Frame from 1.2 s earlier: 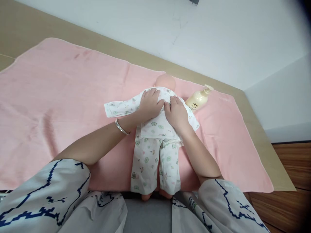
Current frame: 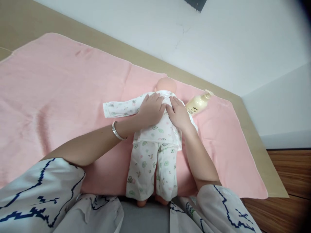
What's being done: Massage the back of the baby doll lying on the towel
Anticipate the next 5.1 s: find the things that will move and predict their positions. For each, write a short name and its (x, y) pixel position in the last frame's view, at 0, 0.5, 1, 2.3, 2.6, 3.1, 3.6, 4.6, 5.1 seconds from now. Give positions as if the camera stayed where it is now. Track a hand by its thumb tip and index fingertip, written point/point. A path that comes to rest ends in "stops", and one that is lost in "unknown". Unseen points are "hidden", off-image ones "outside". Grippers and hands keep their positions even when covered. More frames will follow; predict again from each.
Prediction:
right hand: (167, 105)/(169, 97) (168, 104)/(170, 96) (166, 105)/(169, 97) (170, 101)/(167, 97) (169, 104)/(167, 97) (169, 112)/(166, 103) (167, 114)/(164, 105) (166, 108)/(166, 98) (168, 110)/(165, 99)

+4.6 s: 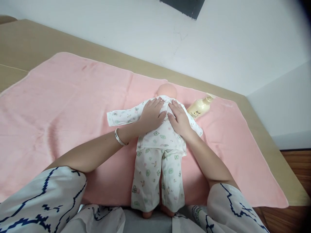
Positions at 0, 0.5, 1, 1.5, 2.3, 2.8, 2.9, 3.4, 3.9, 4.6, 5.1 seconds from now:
left hand: (163, 112)/(164, 101) (164, 111)/(165, 102) (164, 111)/(167, 107) (165, 114)/(166, 105) (164, 110)/(163, 109) (166, 114)/(167, 106) (166, 113)/(166, 106) (160, 109)/(166, 103) (167, 114)/(167, 106) (164, 111)/(164, 103) (168, 118)/(165, 106)
right hand: (168, 113)/(167, 103) (170, 115)/(167, 104) (170, 115)/(166, 105) (170, 115)/(166, 105) (168, 117)/(166, 112) stops

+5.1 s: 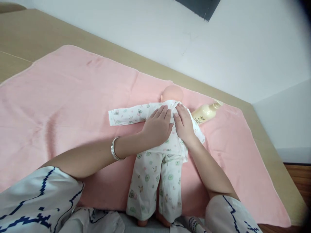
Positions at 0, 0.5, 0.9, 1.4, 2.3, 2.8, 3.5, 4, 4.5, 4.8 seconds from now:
left hand: (171, 122)/(170, 110) (168, 115)/(165, 105) (166, 112)/(168, 105) (167, 114)/(168, 107) (169, 118)/(170, 109) (167, 116)/(168, 107) (167, 118)/(169, 109) (166, 114)/(167, 105) (172, 127)/(171, 115) (170, 117)/(169, 109)
right hand: (175, 114)/(173, 104) (173, 118)/(171, 107) (171, 124)/(169, 112) (170, 123)/(170, 110) (173, 117)/(173, 106) (172, 120)/(170, 111) (175, 118)/(172, 112) (177, 120)/(171, 121) (175, 116)/(175, 108) (175, 118)/(175, 118)

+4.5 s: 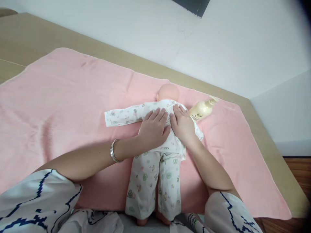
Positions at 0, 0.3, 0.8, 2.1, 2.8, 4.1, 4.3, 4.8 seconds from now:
left hand: (169, 126)/(168, 114) (166, 116)/(165, 107) (164, 112)/(165, 105) (164, 114)/(159, 102) (164, 114)/(163, 105) (164, 117)/(166, 108) (161, 110)/(160, 101) (165, 119)/(165, 109)
right hand: (172, 114)/(172, 106) (172, 116)/(172, 116) (171, 115)/(174, 109) (168, 120)/(170, 112) (170, 118)/(172, 113) (169, 114)/(170, 105) (167, 121)/(170, 110) (170, 114)/(174, 107)

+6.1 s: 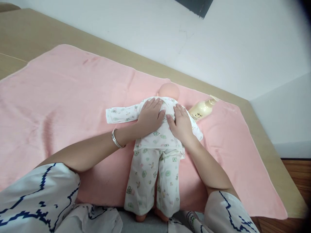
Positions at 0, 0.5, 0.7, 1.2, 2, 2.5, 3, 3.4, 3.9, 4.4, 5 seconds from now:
left hand: (163, 111)/(163, 102) (162, 111)/(160, 100) (162, 109)/(160, 99) (164, 120)/(161, 109) (165, 116)/(161, 106) (165, 110)/(161, 99) (167, 120)/(163, 108) (165, 112)/(162, 101) (167, 120)/(164, 109) (165, 114)/(166, 102) (166, 115)/(165, 103)
right hand: (168, 115)/(173, 107) (168, 115)/(173, 107) (167, 118)/(171, 112) (167, 114)/(174, 106) (169, 115)/(173, 106) (169, 118)/(174, 110) (170, 114)/(174, 106) (170, 119)/(173, 113) (170, 116)/(174, 107) stops

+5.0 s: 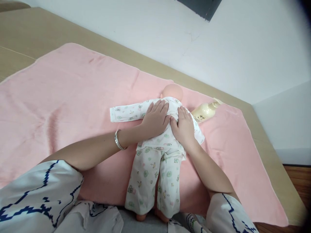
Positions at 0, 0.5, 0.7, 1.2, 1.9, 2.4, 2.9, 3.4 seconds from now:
left hand: (168, 116)/(168, 104) (169, 115)/(167, 104) (170, 121)/(171, 111) (167, 112)/(164, 102) (168, 113)/(167, 104) (167, 115)/(169, 106) (166, 113)/(167, 104) (166, 113)/(168, 104)
right hand: (172, 117)/(177, 108) (175, 117)/(175, 109) (176, 112)/(175, 104) (171, 121)/(171, 110) (171, 122)/(172, 112) (172, 120)/(173, 108) (177, 113)/(181, 102) (174, 118)/(173, 106)

